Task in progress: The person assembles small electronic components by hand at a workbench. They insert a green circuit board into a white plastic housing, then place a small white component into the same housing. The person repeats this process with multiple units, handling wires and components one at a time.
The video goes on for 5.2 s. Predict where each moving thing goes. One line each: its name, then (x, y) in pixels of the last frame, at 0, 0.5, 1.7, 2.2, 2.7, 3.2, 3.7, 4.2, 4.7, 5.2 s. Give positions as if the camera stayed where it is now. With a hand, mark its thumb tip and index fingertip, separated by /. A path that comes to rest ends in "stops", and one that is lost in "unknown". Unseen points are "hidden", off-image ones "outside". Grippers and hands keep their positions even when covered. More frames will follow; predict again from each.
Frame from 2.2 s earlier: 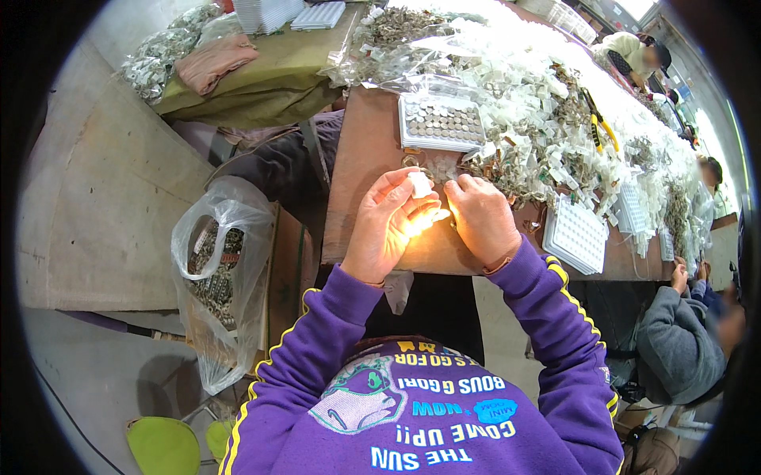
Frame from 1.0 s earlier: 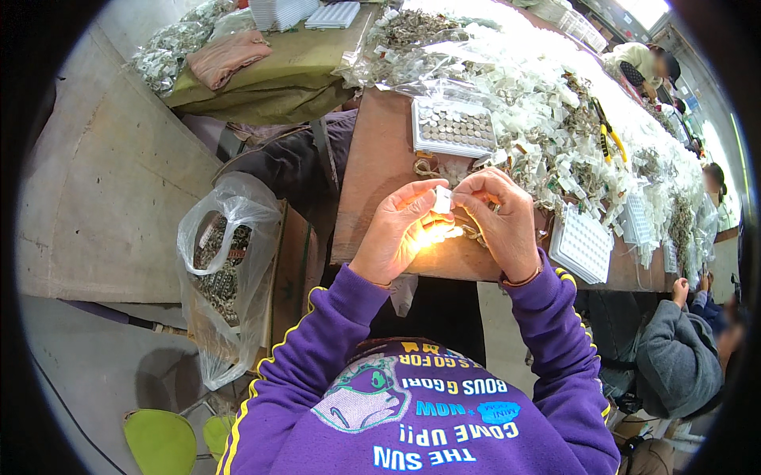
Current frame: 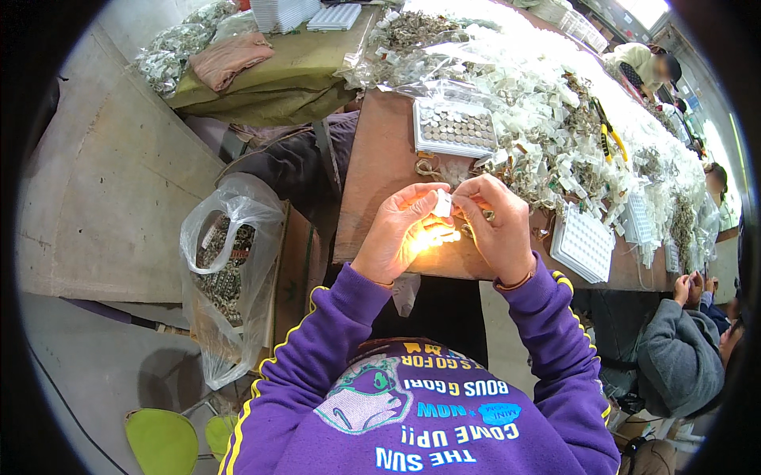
white plastic housing with hinged lid: hidden hidden hidden hidden (490, 160) (407, 208) (370, 204) (385, 215) (431, 234) (433, 238)
coiled wire with green circuit board: (426, 170) (426, 170) (426, 170) (426, 170) (426, 170) (426, 170) (426, 181) (432, 272) (447, 292) (442, 297)
left hand: (429, 194)/(446, 188) (426, 193)/(443, 189) (424, 200)/(439, 198) (507, 98)/(525, 79) (488, 166)/(489, 151) (390, 215)/(394, 206) (377, 216)/(385, 190) (404, 216)/(417, 208) (454, 237)/(468, 236) (460, 240)/(473, 244)
right hand: (457, 199)/(460, 195) (452, 204)/(456, 199) (449, 217)/(450, 203) (512, 258)/(512, 254) (513, 264)/(512, 261) (463, 204)/(465, 197) (447, 196)/(439, 177) (467, 285)/(449, 272) (484, 256)/(479, 245) (481, 258)/(480, 245)

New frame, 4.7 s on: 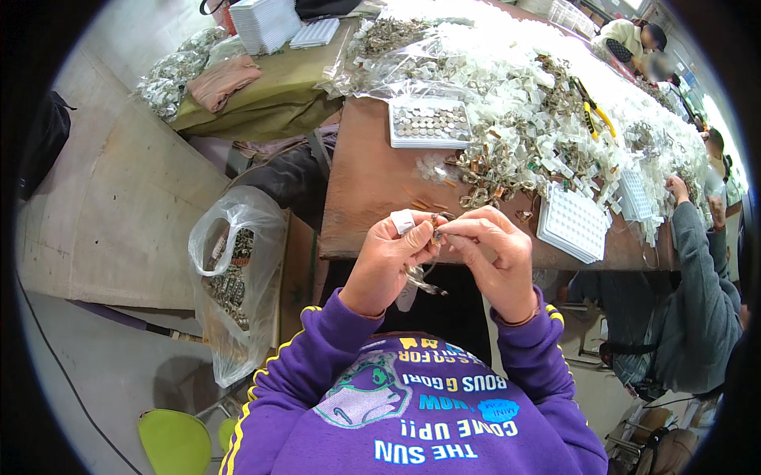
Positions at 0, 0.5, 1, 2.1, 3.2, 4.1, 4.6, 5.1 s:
white plastic housing with hinged lid: (403, 221) (405, 224) (408, 227) (400, 219) (407, 212) (432, 217) (448, 232) (461, 253)
coiled wire with green circuit board: (420, 274) (415, 279) (410, 282) (443, 277) (441, 262) (446, 274) (430, 285) (439, 315)
left hand: (425, 221)/(440, 220) (430, 224)/(445, 227) (428, 223)/(440, 234) (420, 217)/(436, 218) (410, 221)/(421, 199) (428, 239)/(426, 213) (435, 254)/(431, 235) (446, 282)/(444, 263)
right hand: (456, 237)/(447, 226) (453, 240)/(447, 226) (447, 242)/(438, 222) (445, 260)/(441, 267) (439, 242)/(441, 234) (442, 242)/(442, 240) (441, 257)/(444, 253) (446, 280)/(458, 252)

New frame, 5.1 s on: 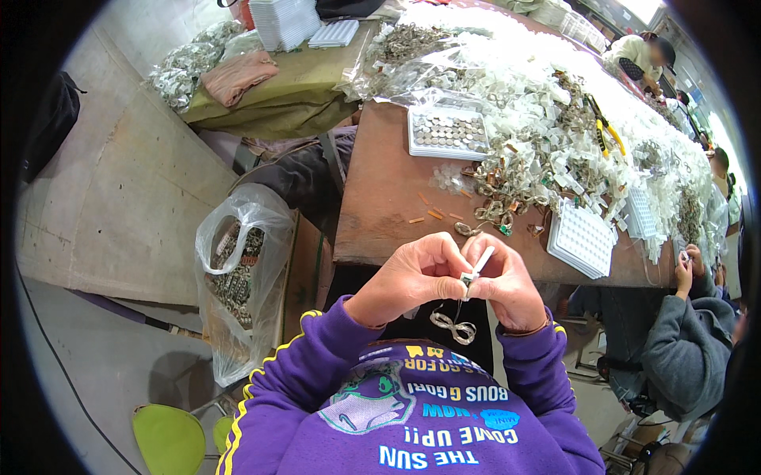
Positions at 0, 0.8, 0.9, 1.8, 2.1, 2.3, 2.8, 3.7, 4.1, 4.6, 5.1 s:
white plastic housing with hinged lid: (478, 265) (446, 222) (447, 223) (433, 202) (431, 175) (432, 176) (435, 177) (435, 176) (436, 177) (436, 176) (442, 179)
coiled wire with green circuit board: (453, 325) (445, 275) (446, 278) (436, 246) (436, 234) (434, 235) (435, 236) (434, 228) stops
left hand: (462, 293)/(461, 274) (444, 236)/(437, 229) (447, 238)/(439, 229) (416, 205)/(428, 203) (420, 181)/(423, 178) (421, 183)/(424, 178) (424, 185)/(426, 181) (423, 183)/(427, 179) (426, 183)/(427, 179) stops
right hand: (462, 291)/(474, 264) (454, 260)/(453, 258) (454, 260)/(453, 257) (452, 242)/(453, 237) (498, 162)/(498, 155) (493, 124)/(492, 123) (487, 121)/(489, 120) (485, 131)/(484, 125) (486, 128)/(485, 125) (486, 130)/(487, 126) (456, 200)/(459, 193)

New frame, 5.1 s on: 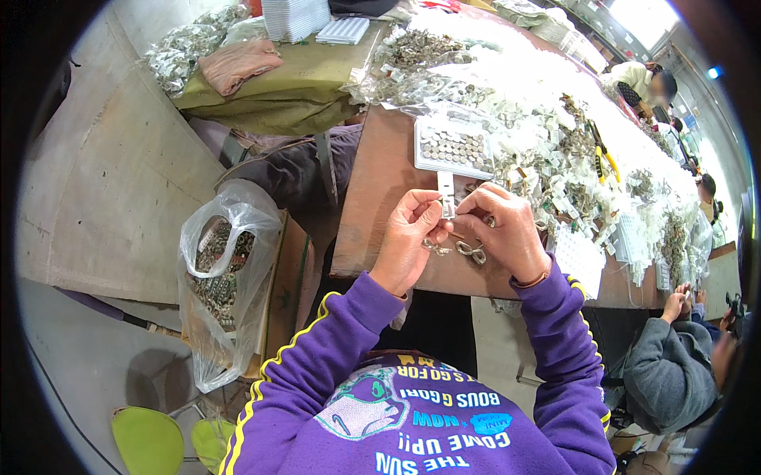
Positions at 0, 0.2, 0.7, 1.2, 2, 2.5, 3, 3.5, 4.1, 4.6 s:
right hand: (460, 220)/(465, 213) (464, 218)/(468, 210) (460, 212)/(462, 204) (459, 214)/(459, 205) (465, 210)/(464, 200) (460, 213)/(457, 200) (458, 232)/(455, 211) (507, 150)/(503, 135) (493, 156)/(494, 156) (505, 154)/(507, 152)

